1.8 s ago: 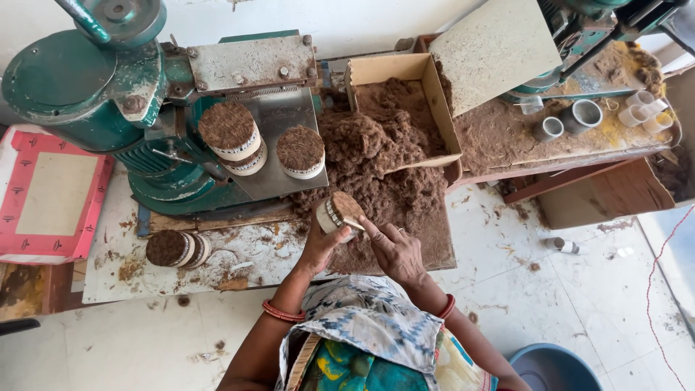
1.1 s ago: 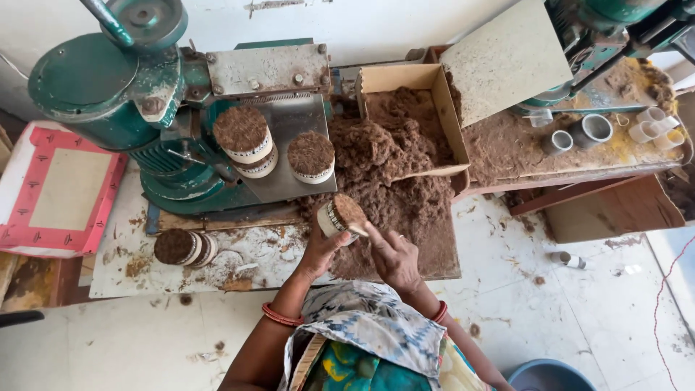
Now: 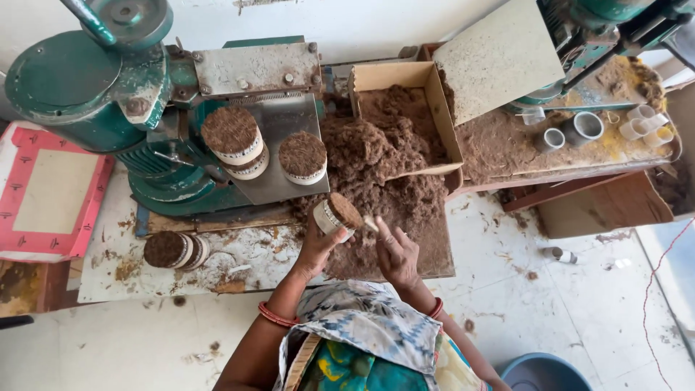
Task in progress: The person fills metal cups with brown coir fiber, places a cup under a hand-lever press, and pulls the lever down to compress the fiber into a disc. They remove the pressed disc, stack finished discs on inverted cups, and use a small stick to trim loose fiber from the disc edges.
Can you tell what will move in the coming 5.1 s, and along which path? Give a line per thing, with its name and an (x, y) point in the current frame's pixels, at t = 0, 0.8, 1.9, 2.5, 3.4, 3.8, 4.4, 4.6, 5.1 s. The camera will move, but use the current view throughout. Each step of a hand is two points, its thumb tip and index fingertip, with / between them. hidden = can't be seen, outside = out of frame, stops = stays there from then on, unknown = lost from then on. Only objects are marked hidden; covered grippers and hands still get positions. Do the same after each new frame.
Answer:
coir disc in white band: (337, 215) (338, 221) (340, 220) (339, 221) (340, 228) (336, 216) (320, 174) (295, 146) (303, 139)
small trimming stick: (371, 225) (353, 228) (371, 216) (372, 210) (352, 227) (372, 224) (381, 213) (389, 219) (390, 221)
left hand: (342, 230)/(331, 199) (343, 235)/(335, 204) (344, 236)/(335, 203) (343, 236)/(336, 207) (342, 239)/(341, 213) (340, 230)/(331, 200) (345, 204)/(305, 156) (326, 166)/(272, 135) (195, 240)/(127, 251)
right hand: (377, 237)/(375, 213) (368, 241)/(364, 217) (374, 232)/(377, 208) (379, 231)/(377, 207) (362, 239)/(358, 215) (374, 239)/(374, 213) (382, 236)/(385, 213) (388, 242)/(393, 219) (387, 242)/(393, 222)

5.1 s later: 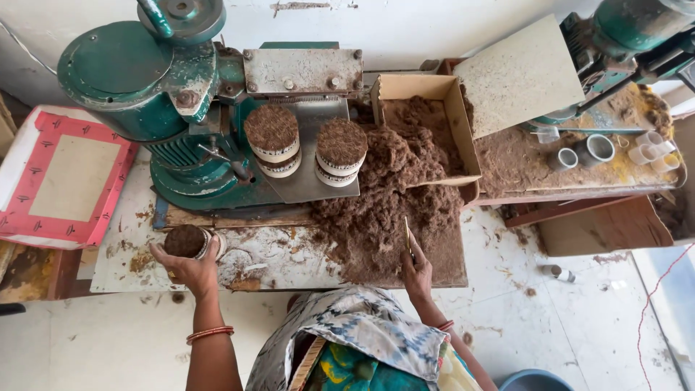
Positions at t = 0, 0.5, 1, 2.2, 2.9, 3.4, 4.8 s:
coir disc in white band: (188, 243) (254, 234) (371, 232) (364, 230) (356, 228) (358, 224) (360, 224)
small trimming stick: (407, 229) (399, 232) (385, 228) (375, 225) (367, 224) (385, 228) (374, 230)
left hand: (215, 237)/(149, 244) (281, 249)/(236, 218) (370, 235)/(362, 217) (369, 238)/(360, 213) (359, 237)/(357, 222) (362, 232)/(357, 213) (364, 230)/(356, 207)
right hand: (404, 250)/(410, 231) (396, 252)/(400, 231) (395, 250)/(395, 224) (385, 242)/(383, 215) (376, 245)/(373, 219) (390, 243)/(392, 218) (385, 247)/(384, 222)

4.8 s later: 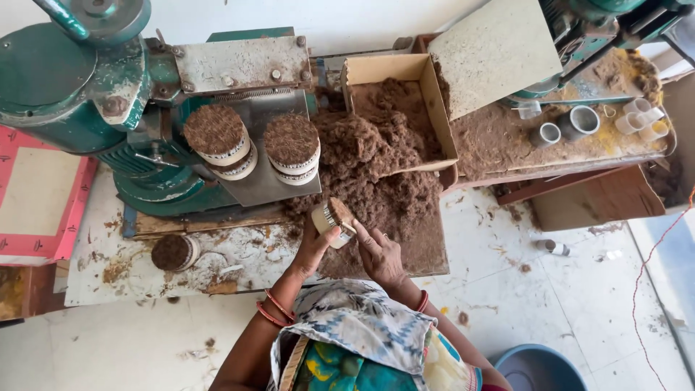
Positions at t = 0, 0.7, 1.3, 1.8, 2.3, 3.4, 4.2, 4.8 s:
coir disc in white band: (333, 222) (336, 225) (334, 224) (336, 223) (342, 224) (359, 245) (352, 254) (193, 103)
small trimming stick: (349, 227) (350, 229) (349, 230) (366, 220) (366, 209) (356, 199) (341, 208) (389, 230)
left hand: (336, 228)/(329, 204) (339, 236)/(335, 208) (335, 234)/(332, 209) (336, 232)/(333, 208) (343, 237)/(340, 211) (357, 245)/(356, 221) (349, 261)/(359, 236) (225, 116)/(160, 98)
right hand: (362, 243)/(358, 218) (361, 242)/(357, 219) (363, 244)/(359, 222) (372, 241)/(372, 215) (372, 238)/(375, 211) (358, 233)/(365, 200) (348, 234)/(348, 205) (385, 250)/(391, 229)

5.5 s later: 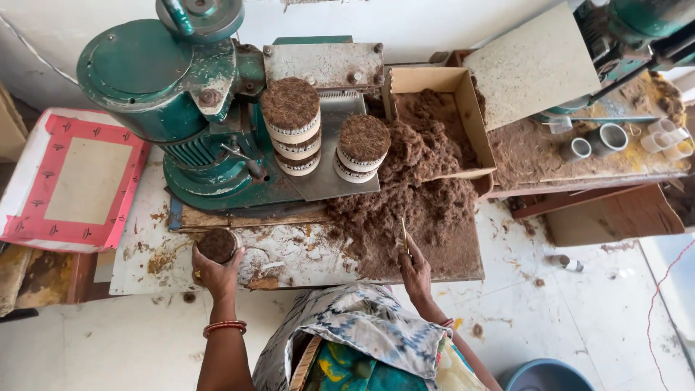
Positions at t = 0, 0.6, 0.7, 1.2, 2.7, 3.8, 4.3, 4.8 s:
coir disc in white band: (218, 247) (386, 218) (393, 216) (394, 219) (387, 229) (377, 220) (378, 226) (382, 216)
small trimming stick: (404, 231) (407, 220) (411, 219) (407, 222) (391, 215) (395, 230) (390, 226) (414, 209)
left hand: (244, 250)/(195, 245) (386, 229)/(374, 204) (391, 219)/(380, 202) (404, 229)/(387, 205) (394, 240)/(390, 220) (380, 227)/(380, 214) (383, 236)/(375, 210) (392, 233)/(386, 212)
right hand: (403, 253)/(406, 234) (415, 244)/(417, 219) (420, 244)/(421, 218) (417, 242)/(418, 216) (398, 235)/(401, 208) (407, 242)/(404, 222) (399, 237)/(396, 215) (419, 229)/(422, 206)

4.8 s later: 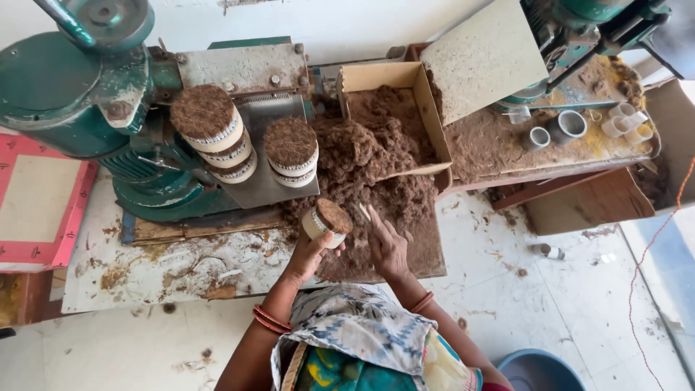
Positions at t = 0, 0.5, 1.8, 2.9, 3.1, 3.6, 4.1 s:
coir disc in white band: (327, 222) (337, 230) (350, 237) (334, 229) (331, 232) (323, 228) (328, 194)
small trimming stick: (365, 213) (365, 208) (366, 210) (347, 232) (342, 225) (339, 235) (386, 212)
left hand: (334, 239)/(335, 217) (343, 249)/(343, 218) (345, 241)/(353, 217) (332, 238)/(340, 225) (331, 240)/(334, 222) (320, 233)/(331, 231) (343, 227)/(312, 172)
right hand: (372, 232)/(371, 209) (372, 230)/(375, 206) (368, 231)/(373, 203) (358, 245)/(352, 222) (351, 243)/(347, 218) (354, 252)/(347, 228) (384, 232)/(389, 210)

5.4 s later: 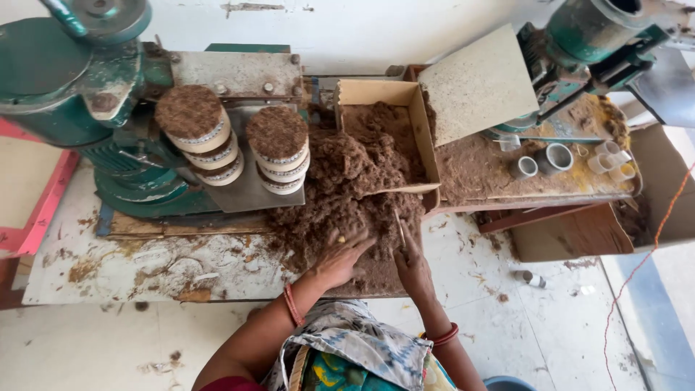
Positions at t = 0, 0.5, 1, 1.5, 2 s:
small trimming stick: (400, 228) (247, 195) (236, 197) stops
left hand: (361, 259)/(367, 236) (225, 310)/(222, 284) (379, 276)/(390, 237) (422, 207)/(434, 200) (262, 243)/(227, 211)
right hand: (396, 252)/(402, 224) (265, 210)/(260, 200) (368, 262)/(372, 230) (414, 251)/(425, 230) (314, 214)/(345, 169)

